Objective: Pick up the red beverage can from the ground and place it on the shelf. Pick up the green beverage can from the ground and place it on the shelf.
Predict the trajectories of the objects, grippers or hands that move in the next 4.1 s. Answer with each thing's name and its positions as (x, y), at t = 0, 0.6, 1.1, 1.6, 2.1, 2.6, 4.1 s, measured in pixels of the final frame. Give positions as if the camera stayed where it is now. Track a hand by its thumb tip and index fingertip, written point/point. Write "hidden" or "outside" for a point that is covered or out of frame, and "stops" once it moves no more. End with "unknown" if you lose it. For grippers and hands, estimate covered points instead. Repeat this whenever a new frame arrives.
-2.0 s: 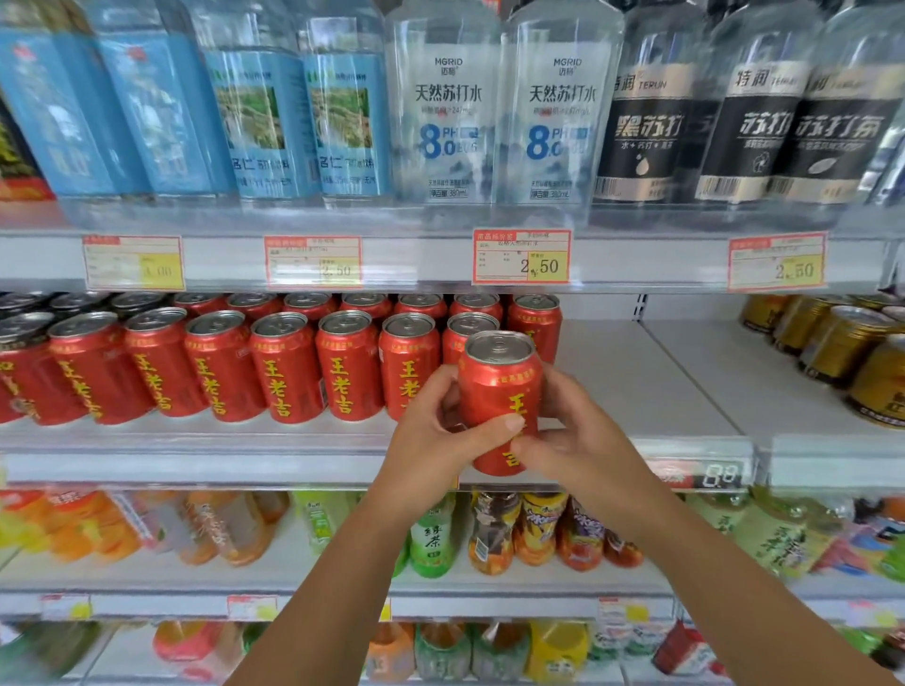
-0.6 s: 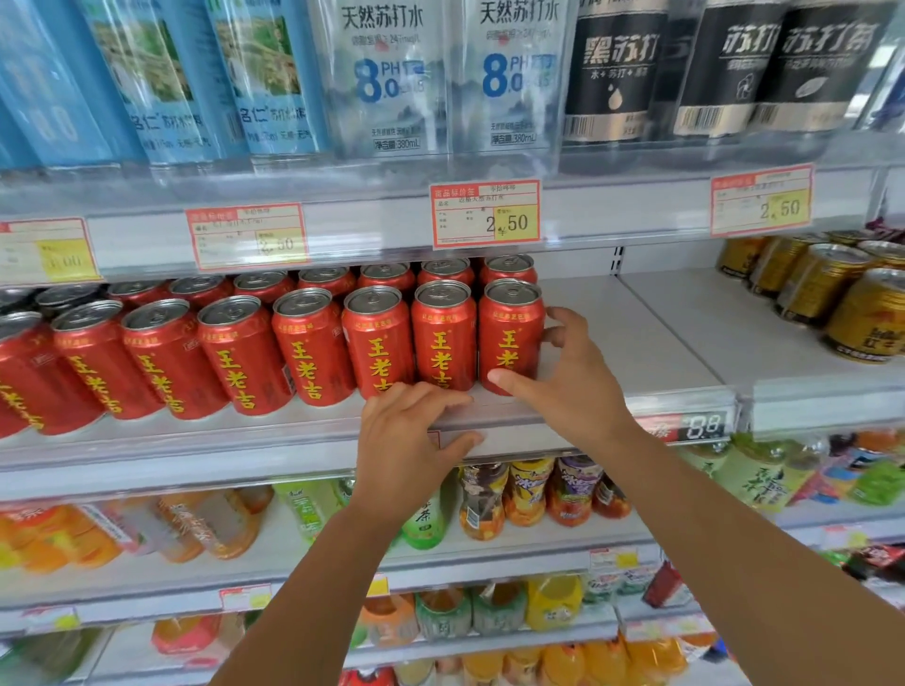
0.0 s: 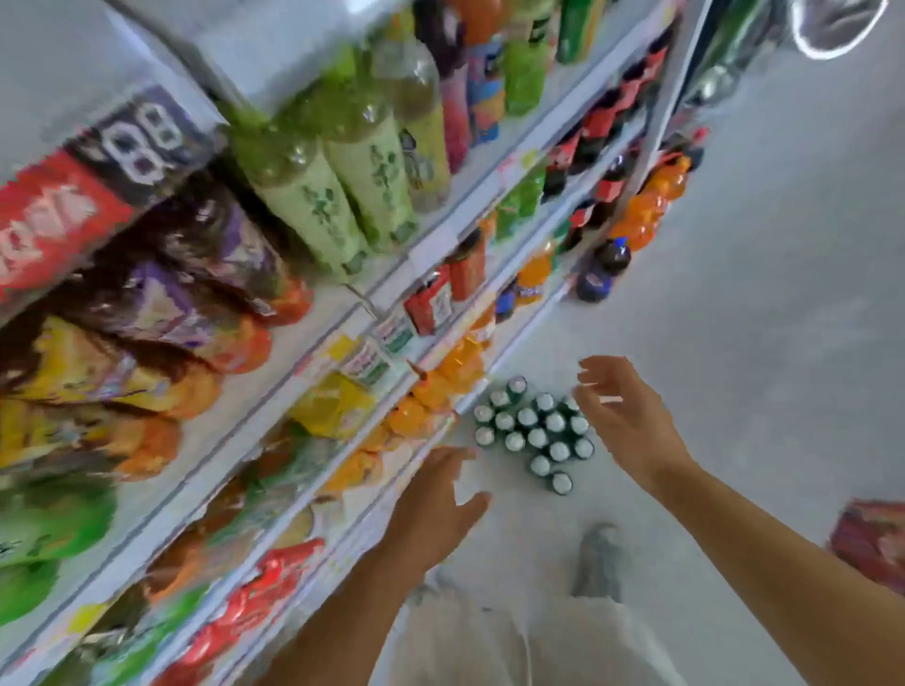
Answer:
green Sprite can: (561, 482) (561, 482) (566, 486) (607, 411) (410, 34) outside outside
green Sprite can: (540, 465) (540, 465) (543, 470) (537, 409) (84, 252) hidden outside
left hand: (487, 492)/(478, 452) (537, 487)/(527, 461) (549, 486)/(538, 461) (561, 435)/(529, 392) (255, 270)/outside unknown
right hand: (575, 391)/(576, 370) (565, 501)/(578, 484) (557, 497)/(570, 477) (595, 441)/(610, 397) (391, 99)/outside outside outside

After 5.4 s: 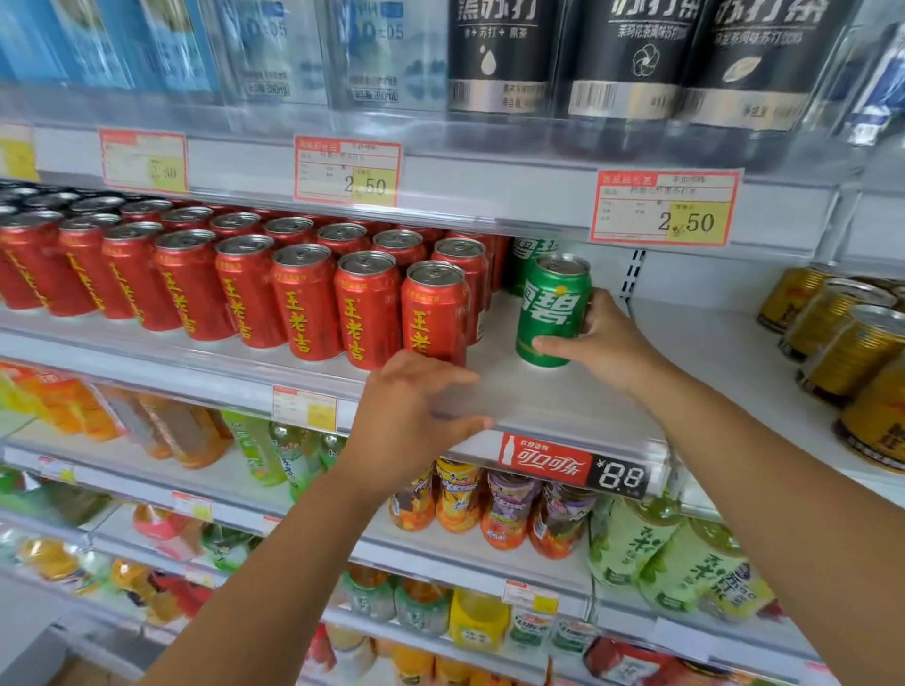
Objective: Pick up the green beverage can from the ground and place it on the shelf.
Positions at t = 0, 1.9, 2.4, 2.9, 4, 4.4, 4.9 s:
green Sprite can: (552, 310) hidden hidden hidden (519, 265) stops
green Sprite can: hidden outside outside outside (842, 528) (590, 350) (537, 327)
green Sprite can: hidden outside outside outside (635, 487) (425, 413) (407, 409)
left hand: (496, 416)/(477, 377) outside outside outside (699, 515)/(661, 422) (461, 404)/(439, 351) (434, 394)/(412, 350)
right hand: (532, 347)/(566, 297) outside outside outside (846, 534)/(875, 470) (563, 350)/(604, 305) (508, 363)/(546, 298)

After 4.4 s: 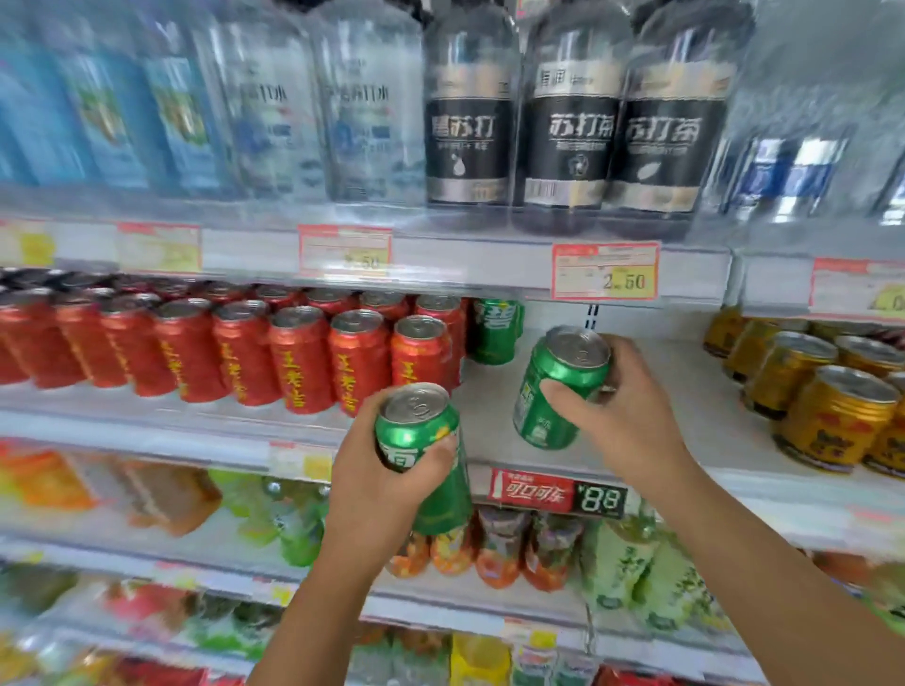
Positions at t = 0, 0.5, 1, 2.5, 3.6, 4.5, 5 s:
green Sprite can: (561, 388) (513, 369) (504, 359) (502, 319) stops
green Sprite can: (423, 455) (400, 453) (399, 451) (483, 384) (490, 354) stops
left hand: (456, 445)/(433, 399) (429, 437)/(406, 399) (428, 431)/(405, 396) (439, 469)/(411, 430) outside outside outside
right hand: (539, 390)/(570, 348) (491, 403)/(520, 343) (488, 396)/(525, 343) (454, 409)/(507, 357) outside outside outside

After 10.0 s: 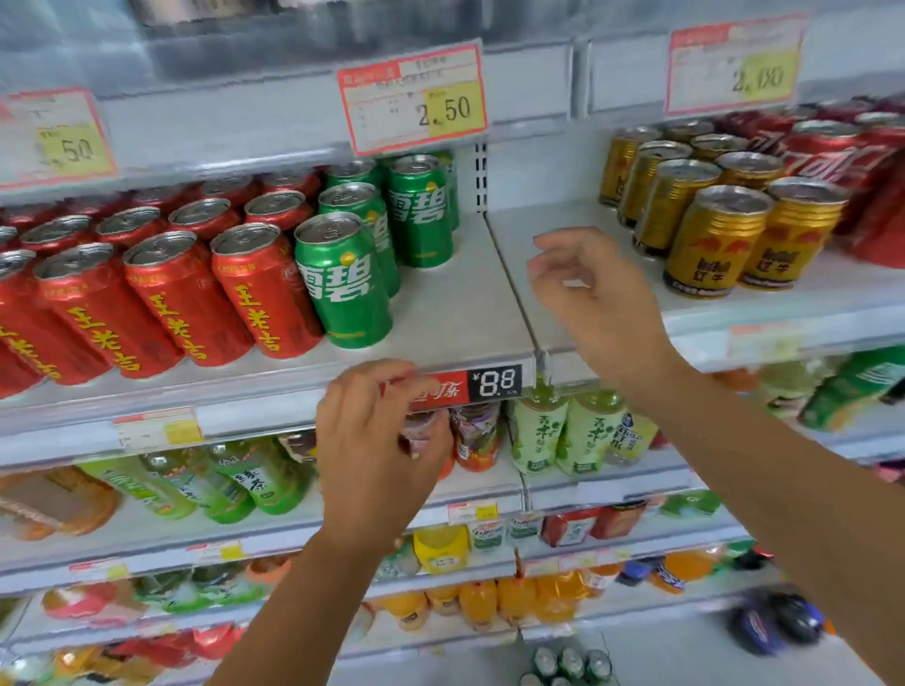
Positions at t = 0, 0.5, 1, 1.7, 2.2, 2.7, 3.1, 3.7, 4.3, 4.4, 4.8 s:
green Sprite can: hidden outside outside outside (730, 662) (721, 430) (514, 266) (441, 248) (429, 232) (426, 220) (426, 220)
green Sprite can: hidden outside outside outside (644, 617) (594, 433) (361, 359) (330, 374) (333, 374) (334, 373) (381, 324)
left hand: (437, 406)/(429, 383) outside/(605, 682) outside outside (664, 645)/(631, 598) (645, 472)/(603, 386) (396, 368)/(343, 323) (348, 359)/(326, 317) (347, 358)/(327, 314) (356, 358)/(328, 312) (406, 338)/(365, 262)
right hand: (534, 277)/(533, 247) (727, 653)/(728, 635) outside outside (704, 685)/(735, 655) (688, 455)/(728, 388) (479, 275)/(509, 220) (410, 279)/(449, 218) (426, 258)/(437, 223) (434, 255)/(450, 213) (351, 384)/(359, 281)

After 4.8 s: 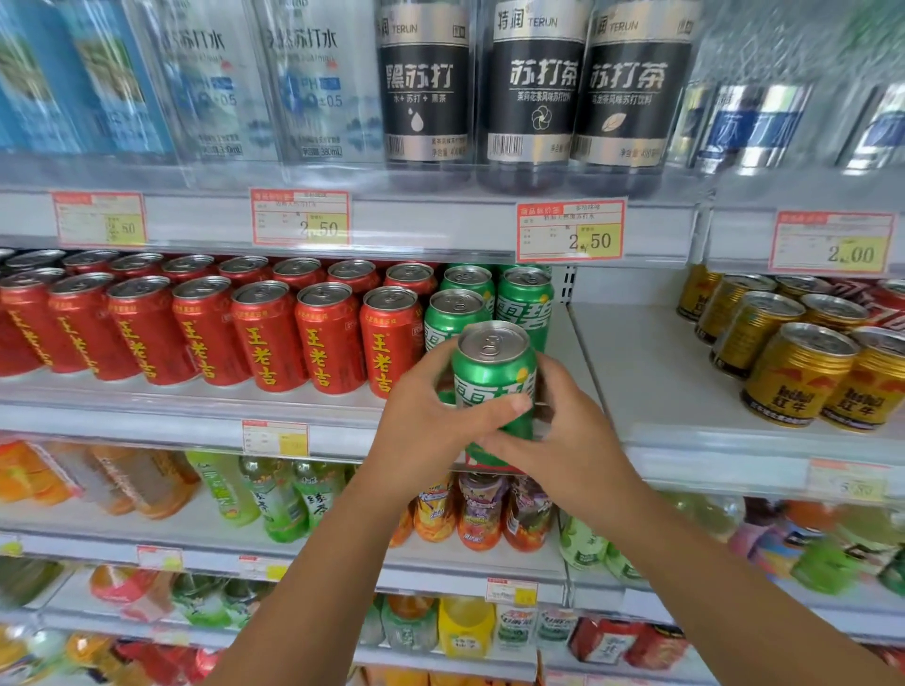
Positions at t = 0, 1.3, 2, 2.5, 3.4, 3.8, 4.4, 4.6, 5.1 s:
green Sprite can: (493, 389) (522, 334) stops
green Sprite can: outside outside outside outside outside (842, 564) (614, 345) (607, 337) (591, 311)
green Sprite can: outside outside outside outside outside (676, 523) (503, 410) (509, 415) (509, 415)
left hand: (518, 405)/(495, 338) (615, 638)/(622, 611) outside outside outside/(683, 653) (705, 565)/(690, 470) (526, 397)/(506, 355) (537, 402)/(506, 353) (531, 396)/(505, 354)
right hand: (469, 434)/(493, 352) (727, 583)/(719, 563) outside outside outside (824, 564)/(867, 503) (588, 337)/(618, 307) (580, 337)/(618, 301) (576, 328)/(608, 297)

